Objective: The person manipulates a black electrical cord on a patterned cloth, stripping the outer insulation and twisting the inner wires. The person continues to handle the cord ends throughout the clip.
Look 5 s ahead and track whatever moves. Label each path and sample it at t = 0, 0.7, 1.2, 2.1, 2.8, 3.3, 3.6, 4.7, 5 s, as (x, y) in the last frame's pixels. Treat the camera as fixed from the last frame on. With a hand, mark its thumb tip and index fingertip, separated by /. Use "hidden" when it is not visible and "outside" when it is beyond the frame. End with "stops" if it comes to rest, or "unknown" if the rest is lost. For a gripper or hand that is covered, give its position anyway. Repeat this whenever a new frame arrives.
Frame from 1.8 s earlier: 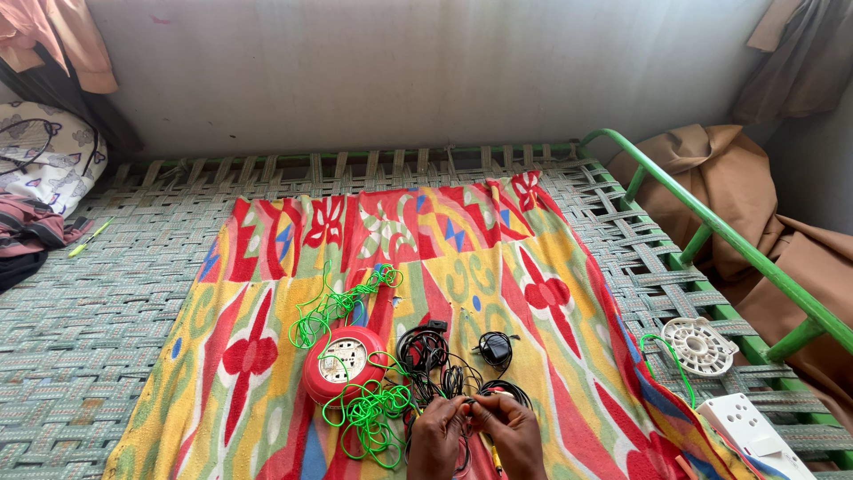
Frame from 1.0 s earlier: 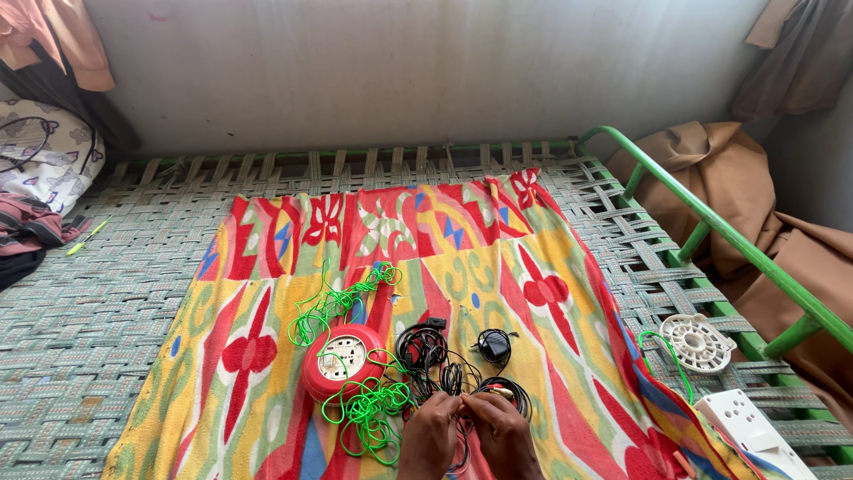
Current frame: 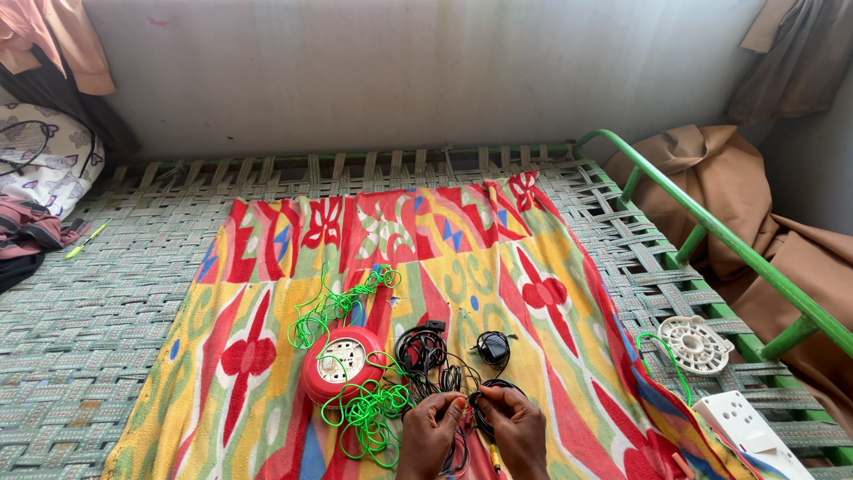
left hand: (461, 401)/(462, 398) (454, 410)/(465, 389) (459, 406)/(457, 396) (460, 419)/(460, 406) (461, 407)/(461, 400) stops
right hand: (481, 400)/(481, 389) (484, 397)/(485, 390) (472, 408)/(472, 391) (476, 411)/(476, 394) (480, 408)/(477, 399) (476, 408)/(472, 401) (473, 421)/(469, 404) (482, 403)/(477, 394) (479, 409)/(474, 398)

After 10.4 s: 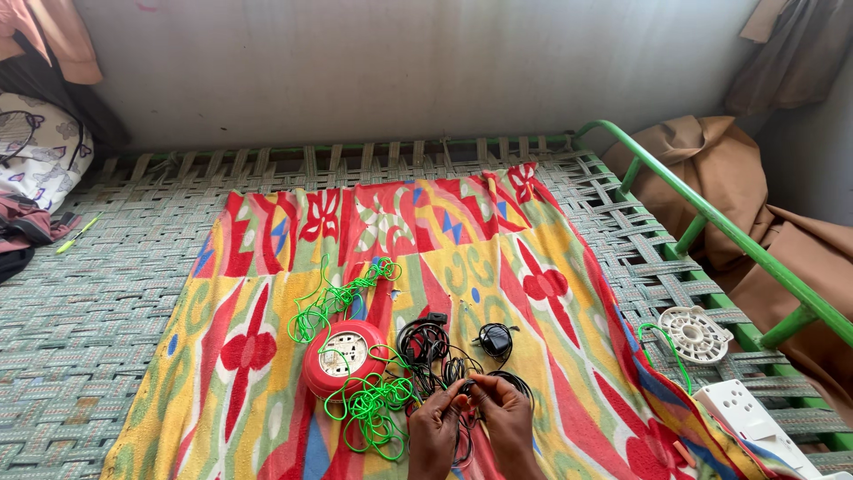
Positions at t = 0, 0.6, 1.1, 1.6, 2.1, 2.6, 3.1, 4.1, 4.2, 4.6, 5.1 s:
left hand: (463, 401)/(462, 379) (452, 402)/(459, 383) (452, 393)/(454, 385) (455, 396)/(455, 381) (446, 401)/(450, 385) (453, 395)/(450, 386) (449, 391)/(445, 384) (461, 394)/(460, 389) (453, 394)/(453, 387) (459, 400)/(462, 405) (455, 399)/(455, 394)
right hand: (473, 389)/(469, 376) (474, 395)/(468, 378) (467, 387)/(463, 373) (467, 386)/(464, 375) (466, 396)/(458, 380) (469, 388)/(465, 380) (466, 393)/(462, 385) (472, 398)/(470, 386) (468, 401)/(464, 392) stops

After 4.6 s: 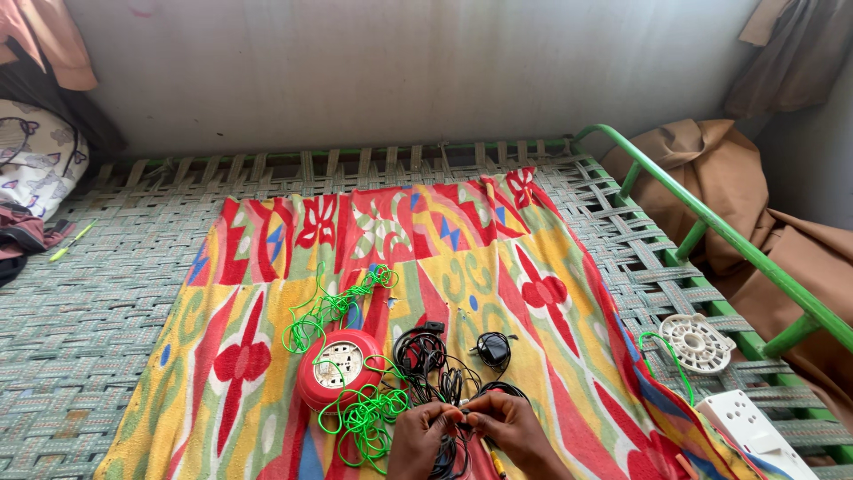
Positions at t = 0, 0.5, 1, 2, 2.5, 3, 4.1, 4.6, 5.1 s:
left hand: (455, 412)/(458, 417) (450, 411)/(451, 405) (457, 403)/(460, 400) (450, 412)/(451, 406) (458, 401)/(461, 399) (457, 403)/(460, 406) (457, 404)/(458, 396) (460, 404)/(461, 398) (460, 417)/(460, 407)
right hand: (468, 417)/(463, 412) (465, 418)/(461, 408) (474, 402)/(470, 395) (465, 418)/(461, 406) (477, 402)/(470, 396) (474, 404)/(470, 402) (475, 406)/(470, 400) (480, 400)/(474, 394) (472, 413)/(467, 407)

